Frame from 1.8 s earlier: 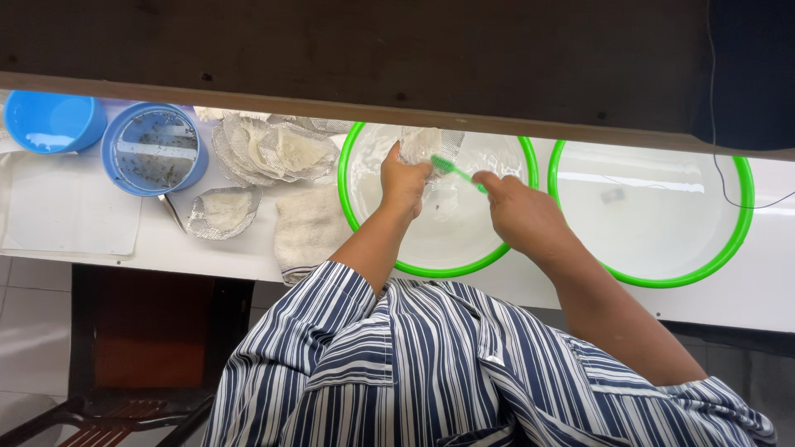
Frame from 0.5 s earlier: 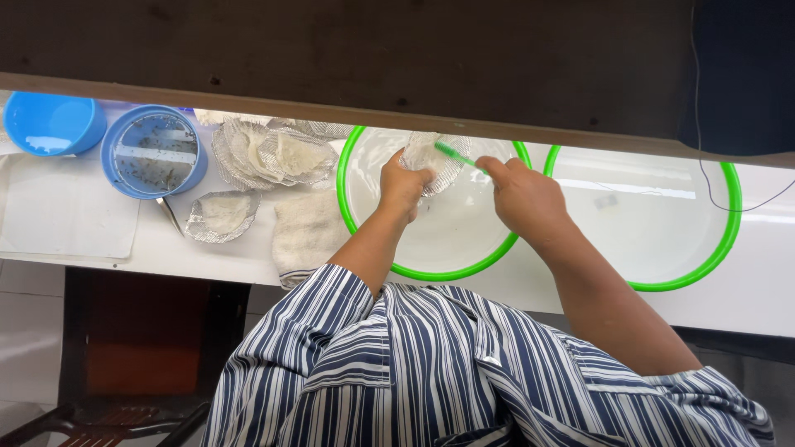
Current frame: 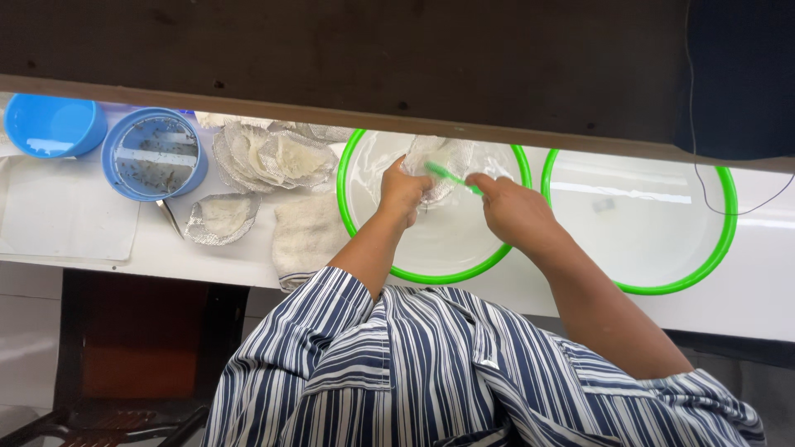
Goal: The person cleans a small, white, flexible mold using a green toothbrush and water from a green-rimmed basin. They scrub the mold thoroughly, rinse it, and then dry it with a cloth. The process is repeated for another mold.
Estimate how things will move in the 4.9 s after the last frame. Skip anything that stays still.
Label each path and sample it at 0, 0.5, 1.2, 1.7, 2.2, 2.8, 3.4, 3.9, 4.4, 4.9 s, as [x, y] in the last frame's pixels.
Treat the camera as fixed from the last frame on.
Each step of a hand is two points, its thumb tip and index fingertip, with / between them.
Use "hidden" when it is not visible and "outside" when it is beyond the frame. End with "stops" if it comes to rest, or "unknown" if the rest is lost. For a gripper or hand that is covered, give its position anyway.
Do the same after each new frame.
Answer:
green toothbrush: [458, 180] [450, 181] [454, 161] [464, 167] [468, 180] [465, 180] [469, 192] [473, 193] [469, 177] [462, 184]
left hand: [433, 183]/[420, 157] [425, 173]/[422, 154] [424, 173]/[416, 153] [419, 173]/[415, 147] [426, 185]/[415, 147] [426, 193]/[423, 149] stops
right hand: [489, 196]/[472, 181] [480, 198]/[464, 183] [482, 187]/[469, 171] [494, 190]/[480, 174] [496, 202]/[481, 186] [493, 203]/[480, 187] [502, 212]/[486, 195] [507, 209]/[490, 195] [496, 201]/[480, 182] [489, 202]/[474, 186]

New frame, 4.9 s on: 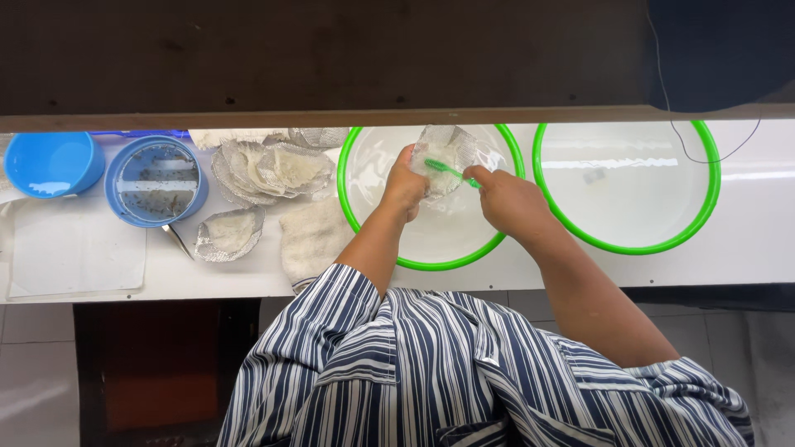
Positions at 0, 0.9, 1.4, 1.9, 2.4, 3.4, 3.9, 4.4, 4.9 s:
green toothbrush: [457, 174] [460, 161] [585, 149] [628, 183] [629, 168] [601, 177] [653, 159] [663, 212] hidden
wire mesh mold: [442, 159] [414, 175] [468, 147] [592, 154] [597, 160] [579, 158] [581, 161] [611, 174] [646, 184]
white flexible nest piece: [437, 168] [404, 181] [462, 155] [587, 157] [594, 166] [574, 164] [576, 164] [599, 183] [635, 189]
left hand: [429, 187]/[426, 146] [384, 185]/[390, 152] [442, 165]/[438, 126] [568, 166]/[564, 139] [578, 169]/[568, 139] [564, 173]/[552, 144] [564, 172]/[555, 143] [580, 178]/[595, 149] [612, 172]/[640, 153]
right hand: [485, 188]/[469, 174] [496, 190]/[479, 174] [588, 182]/[593, 155] [658, 211]/[644, 195] [660, 195]/[649, 178] [635, 200]/[619, 185] [669, 183]/[662, 160] [672, 231]/[668, 214] [725, 164]/[651, 169]

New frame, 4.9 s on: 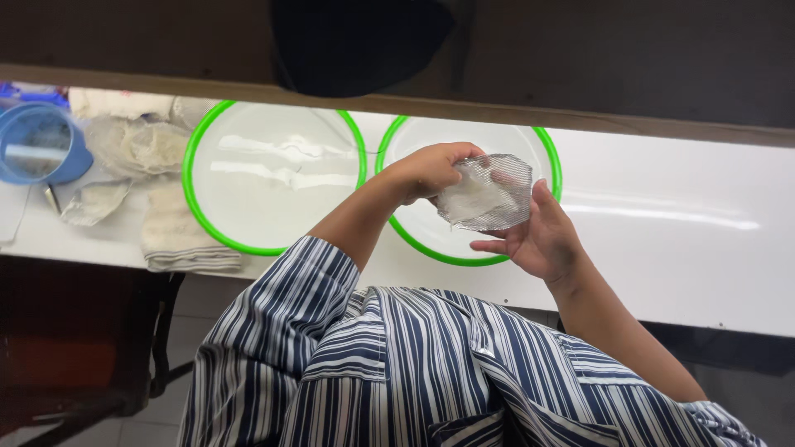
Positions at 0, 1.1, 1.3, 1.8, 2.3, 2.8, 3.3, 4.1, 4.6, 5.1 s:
wire mesh mold: [484, 192] [203, 197] [198, 202] [215, 226] [183, 201] [169, 142] stops
white flexible nest piece: [473, 196] [192, 203] [188, 204] [177, 231] [177, 231] [177, 231] [195, 233] hidden hidden hidden
white cloth with dark stripes: [183, 225] [183, 225] [183, 225] [190, 231] [195, 234] [172, 241] [188, 241] [213, 232] [148, 199] [206, 214]
left hand: [457, 178]/[490, 163] [207, 244]/[202, 221] [174, 251]/[176, 230] [169, 262]/[168, 249] [177, 274]/[171, 257] [173, 272]/[183, 253] [184, 263]/[180, 244] [201, 248]/[204, 237] [155, 214]/[178, 192] [238, 215]/[251, 231]
right hand: [547, 179]/[491, 178] [227, 189]/[213, 182] [216, 202]/[211, 184] [221, 229]/[253, 216] [201, 211]/[207, 206] [192, 209]/[191, 180] [223, 236]/[224, 215] [239, 230]/[234, 226] [176, 199]/[186, 179] [224, 192]/[205, 148]

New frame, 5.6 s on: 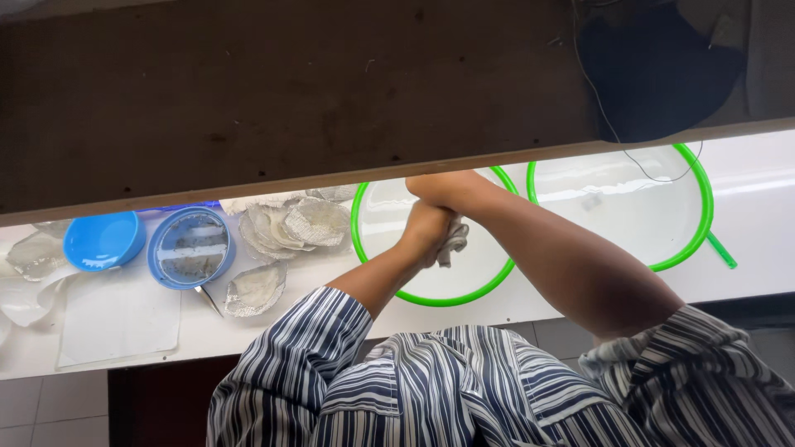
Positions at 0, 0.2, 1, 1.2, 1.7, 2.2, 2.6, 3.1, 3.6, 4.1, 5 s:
wire mesh mold: [317, 222] [317, 222] [317, 222] [317, 222] [317, 222] [317, 222] [317, 222] [317, 222] [317, 222] [303, 225] [243, 353]
white flexible nest piece: hidden hidden hidden hidden hidden [346, 295] [356, 288] [369, 278] [359, 279] [344, 291] [224, 365]
white cloth with dark stripes: [452, 236] [454, 227] [296, 293] [311, 318] [317, 306] [317, 312] stops
left hand: [468, 220]/[464, 220] [478, 203]/[471, 202] [342, 265]/[334, 247] [361, 290]/[337, 277] [341, 309]/[342, 291] [335, 314]/[307, 301] [338, 300]/[339, 286] [309, 304]/[284, 272] [341, 206]/[349, 206] [294, 209]/[303, 204] [293, 329]/[296, 303]
right hand: [423, 178]/[431, 183] [423, 179]/[432, 177] [332, 250]/[336, 201] [343, 282]/[333, 255] [351, 312]/[354, 282] [393, 325]/[395, 303] [373, 281]/[368, 265] [389, 278]/[383, 259] [385, 279]/[379, 258] [382, 280]/[376, 266] [321, 326]/[309, 305]

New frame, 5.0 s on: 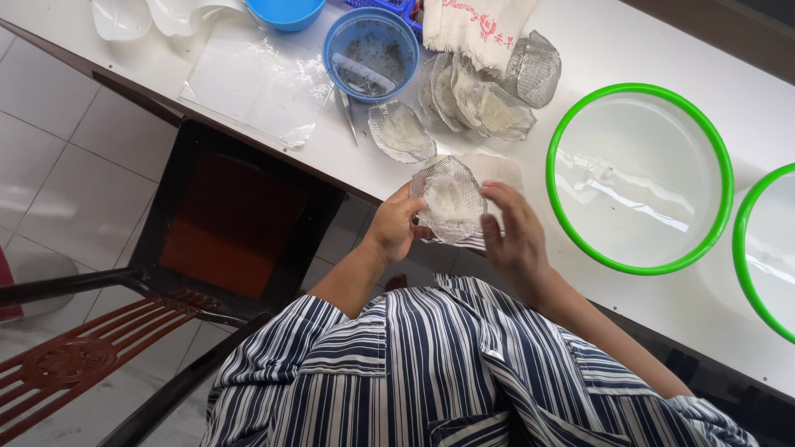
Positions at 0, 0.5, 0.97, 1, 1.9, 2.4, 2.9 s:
green toothbrush: hidden hidden hidden hidden hidden [791, 225] [712, 329]
wire mesh mold: [448, 199] [412, 177] [470, 118] [472, 130] stops
white flexible nest piece: [445, 199] [412, 178] [473, 119] [476, 133] stops
wire mesh mold with white nest piece: [501, 112] [501, 112] [501, 112] [501, 112] [548, 117] [462, 173] [465, 215]
left hand: [426, 204]/[436, 182] [392, 180]/[389, 163] [417, 143]/[423, 127] [416, 142]/[423, 127] [470, 188]/[475, 166] [461, 183]/[449, 162] [457, 227]/[460, 201]
right hand: [485, 217]/[483, 190] [456, 191]/[462, 171] [500, 144]/[514, 136] [504, 143]/[518, 135] [547, 149]/[544, 152] [664, 190]/[679, 178] [704, 329]/[707, 322]

